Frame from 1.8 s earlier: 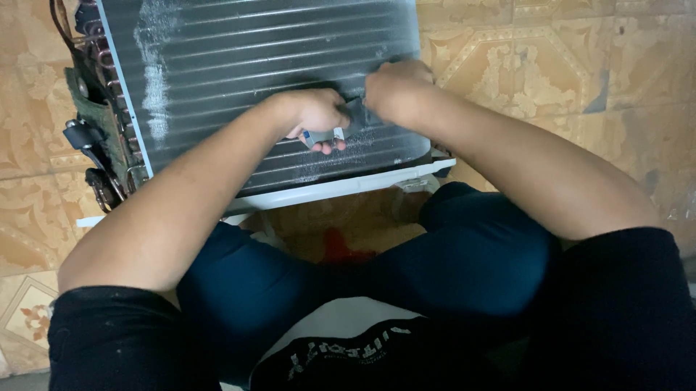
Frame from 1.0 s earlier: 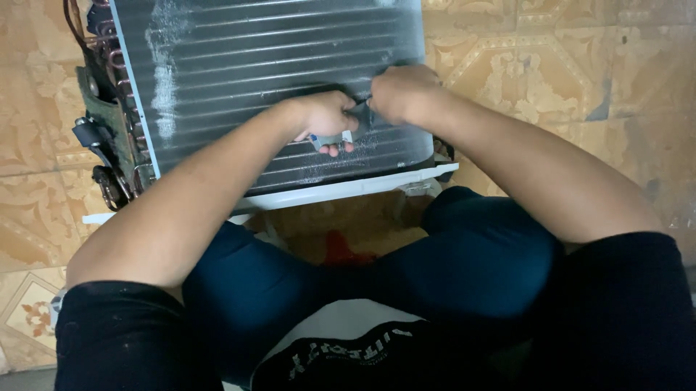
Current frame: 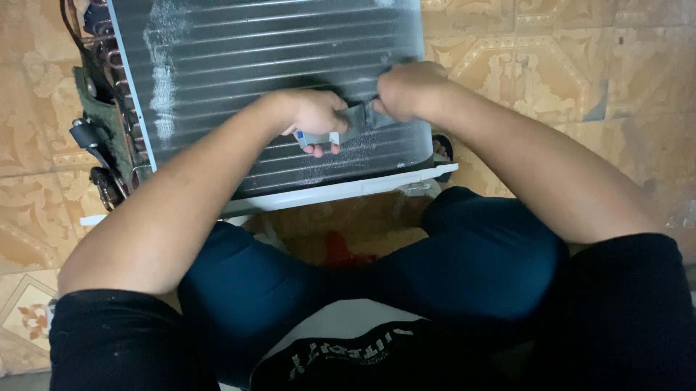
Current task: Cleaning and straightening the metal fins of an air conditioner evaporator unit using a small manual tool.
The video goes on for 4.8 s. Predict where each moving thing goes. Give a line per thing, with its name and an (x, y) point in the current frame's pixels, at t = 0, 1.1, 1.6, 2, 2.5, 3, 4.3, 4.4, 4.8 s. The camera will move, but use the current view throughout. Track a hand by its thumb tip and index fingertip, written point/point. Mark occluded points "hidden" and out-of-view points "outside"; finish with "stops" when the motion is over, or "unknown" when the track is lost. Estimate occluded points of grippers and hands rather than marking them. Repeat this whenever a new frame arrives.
gray fin tool with blue and white markings: (332, 130) (334, 130) (336, 130) (336, 130) (338, 131) (339, 130) (339, 105) (338, 106) (331, 127)
gray flat fin tool: (382, 117) (377, 117) (377, 118) (376, 119) (377, 121) (375, 118) (394, 96) (390, 99) (384, 113)
left hand: (343, 132)/(345, 136) (345, 129)/(348, 133) (347, 129)/(347, 132) (347, 128)/(349, 132) (347, 130)/(349, 126) (350, 130)/(350, 141) (355, 103)/(360, 102) (351, 105)/(355, 108) (343, 127)/(348, 127)
right hand: (376, 104)/(406, 110) (374, 103)/(399, 104) (373, 105)/(398, 107) (373, 105)/(399, 109) (373, 105)/(399, 109) (372, 105)/(399, 109) (381, 78)/(404, 94) (379, 83)/(398, 94) (376, 97)/(402, 106)

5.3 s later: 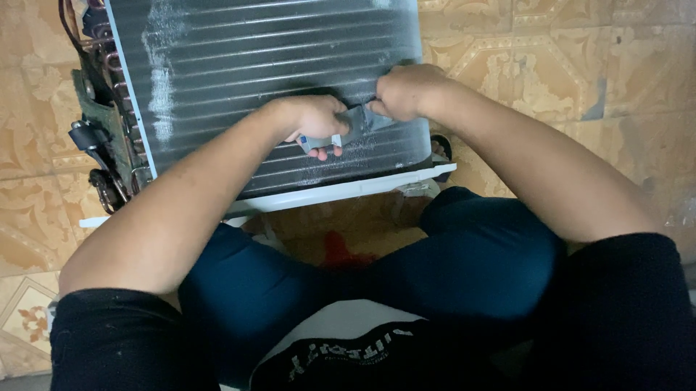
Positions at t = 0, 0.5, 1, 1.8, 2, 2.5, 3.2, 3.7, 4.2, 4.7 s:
left hand: (343, 134)/(347, 137) (342, 133)/(345, 134) (344, 131)/(348, 129) (343, 136)/(346, 133) (338, 128)/(342, 129) (344, 134)/(347, 136) (348, 131)/(344, 115) (350, 130)/(346, 115) (353, 132)/(360, 130) (344, 124)/(346, 130)

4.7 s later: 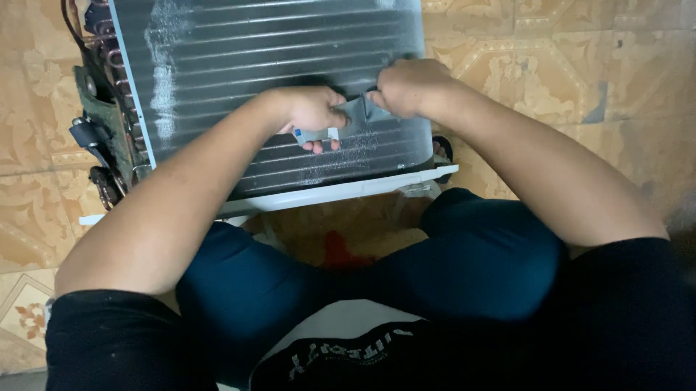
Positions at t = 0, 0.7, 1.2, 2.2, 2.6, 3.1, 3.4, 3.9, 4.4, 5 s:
gray fin tool with blue and white markings: (331, 126) (324, 101) (329, 97) (333, 123) (335, 129) (336, 135) (335, 133) (332, 131) (335, 138) (340, 141)
gray flat fin tool: (381, 112) (402, 93) (383, 63) (383, 97) (378, 109) (377, 112) (376, 109) (375, 107) (376, 119) (377, 120)
left hand: (344, 125)/(346, 132) (335, 95)/(339, 88) (339, 88)/(339, 73) (345, 122)/(345, 113) (348, 129)/(347, 127) (349, 134)/(348, 134) (345, 131)/(345, 132) (345, 128)/(344, 127) (347, 141)/(349, 130) (352, 140)/(352, 133)
right hand: (375, 94)/(402, 104) (383, 75)/(391, 78) (389, 67)/(392, 54) (380, 103)/(402, 103) (377, 116)/(397, 114) (375, 118)/(402, 121) (376, 115)/(401, 121) (373, 114)/(402, 121) (381, 125)/(402, 133) (381, 123)/(402, 129)

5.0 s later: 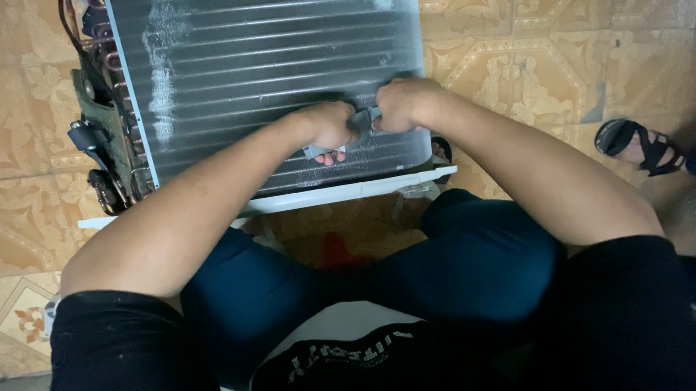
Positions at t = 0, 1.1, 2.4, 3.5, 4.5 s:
left hand: (351, 139)/(351, 133) (356, 142)/(355, 152) (344, 142)/(343, 141) (350, 142)/(348, 148) (348, 144)/(347, 149)

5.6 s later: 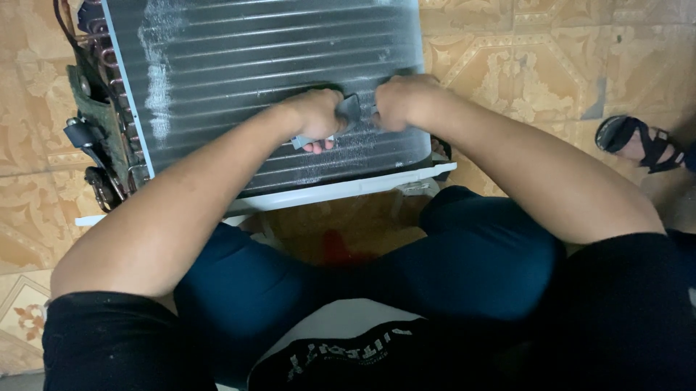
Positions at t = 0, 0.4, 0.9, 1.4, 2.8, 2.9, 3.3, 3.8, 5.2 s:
gray fin tool with blue and white markings: (329, 127) (331, 127) (330, 128) (331, 134) (337, 147) (338, 146) (339, 143) (340, 144) (319, 114)
left hand: (342, 126)/(337, 113) (342, 126)/(339, 115) (342, 127)/(342, 115) (343, 135)/(346, 122) (350, 139)/(349, 147) (349, 139)/(348, 148) (351, 138)/(350, 150) (351, 139)/(350, 150) (328, 111)/(325, 105)

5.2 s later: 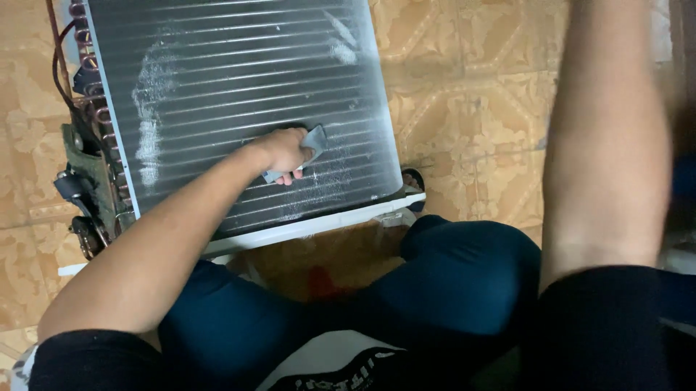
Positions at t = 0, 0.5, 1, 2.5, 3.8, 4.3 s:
left hand: (308, 153)/(305, 147) (307, 153)/(304, 149) (309, 159)/(305, 154) (302, 158)/(301, 128) (318, 146)/(314, 143) (312, 149)/(309, 145)

